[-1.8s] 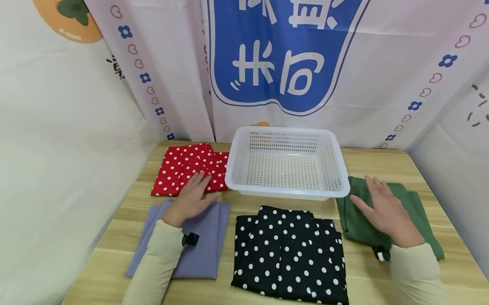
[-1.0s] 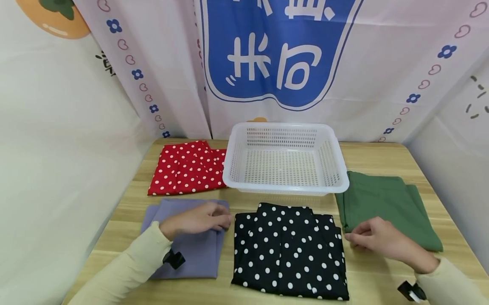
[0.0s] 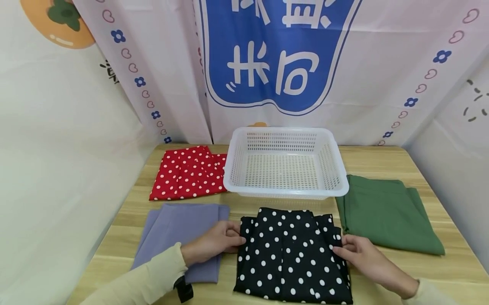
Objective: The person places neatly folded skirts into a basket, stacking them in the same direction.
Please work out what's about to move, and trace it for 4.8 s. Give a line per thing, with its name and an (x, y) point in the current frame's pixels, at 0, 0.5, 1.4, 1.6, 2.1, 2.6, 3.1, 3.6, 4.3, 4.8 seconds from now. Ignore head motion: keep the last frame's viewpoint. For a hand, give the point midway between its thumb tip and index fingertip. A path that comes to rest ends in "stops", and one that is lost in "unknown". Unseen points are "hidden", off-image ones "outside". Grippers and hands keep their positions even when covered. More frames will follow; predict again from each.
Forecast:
black polka-dot skirt: (292, 256) (292, 255) (294, 248) (292, 232) (283, 171) (284, 152) (282, 159) (281, 167) stops
left hand: (239, 239) (241, 235) (233, 224) (229, 209) (227, 154) (235, 137) (237, 144) (230, 141) (239, 160) unknown
right hand: (328, 250) (326, 249) (338, 240) (340, 223) (321, 164) (317, 143) (312, 151) (325, 148) (354, 187) (352, 205)

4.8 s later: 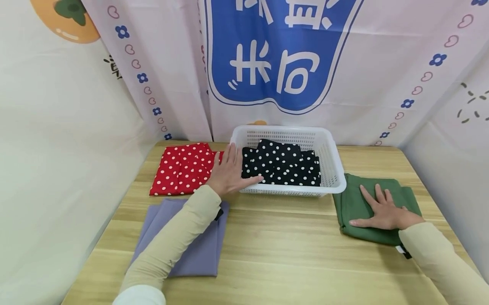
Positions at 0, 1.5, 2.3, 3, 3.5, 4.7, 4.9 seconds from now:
green folded skirt: (379, 210) (354, 243) (313, 243) (310, 242) (313, 242) stops
right hand: (350, 202) (326, 237) (284, 241) (296, 225) (335, 218) (334, 223) (333, 222)

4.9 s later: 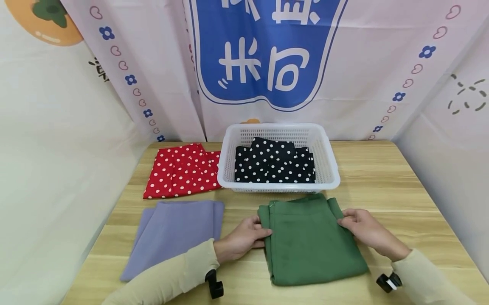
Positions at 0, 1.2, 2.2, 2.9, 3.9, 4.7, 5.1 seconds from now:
green folded skirt: (311, 240) (297, 244) (280, 172) (280, 154) (273, 160) stops
left hand: (265, 226) (244, 223) (234, 153) (241, 136) (213, 139) (188, 195) (192, 220)
right hand: (328, 219) (325, 223) (308, 161) (304, 141) (313, 140) (312, 155) (308, 161)

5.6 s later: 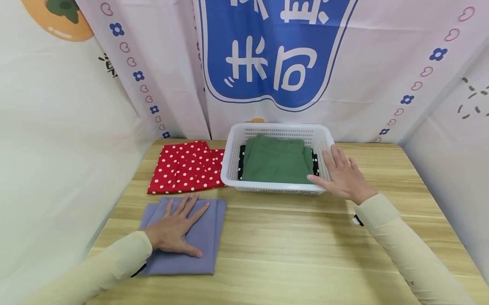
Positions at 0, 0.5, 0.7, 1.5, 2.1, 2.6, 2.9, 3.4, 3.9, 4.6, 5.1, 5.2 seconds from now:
lavender folded skirt: (183, 237) (183, 237) hidden hidden hidden (272, 241) stops

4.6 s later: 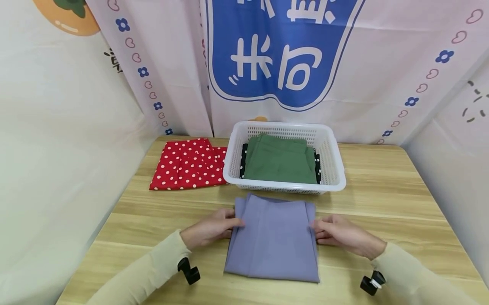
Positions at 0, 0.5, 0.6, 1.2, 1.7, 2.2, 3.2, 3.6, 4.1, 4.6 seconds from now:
lavender folded skirt: (273, 238) (273, 238) (273, 238) (277, 243) (278, 192) (285, 152) (282, 159) stops
left hand: (239, 221) (241, 220) (240, 221) (235, 220) (236, 169) (250, 136) (199, 146) (196, 158) (197, 164) (195, 170)
right hand: (304, 227) (294, 226) (294, 227) (304, 228) (306, 177) (305, 141) (327, 138) (312, 151) (310, 155) unknown

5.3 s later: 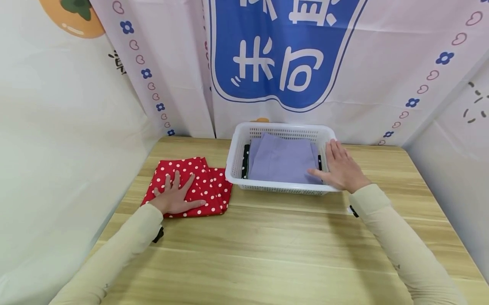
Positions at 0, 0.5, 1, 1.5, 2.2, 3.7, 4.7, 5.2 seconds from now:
red polka-dot skirt: (188, 189) (186, 201) (185, 213) (212, 221) (262, 241) (277, 240) (278, 243) (288, 241)
left hand: (191, 188) (187, 201) (186, 213) (213, 222) (262, 238) (221, 217) (231, 219) (230, 212)

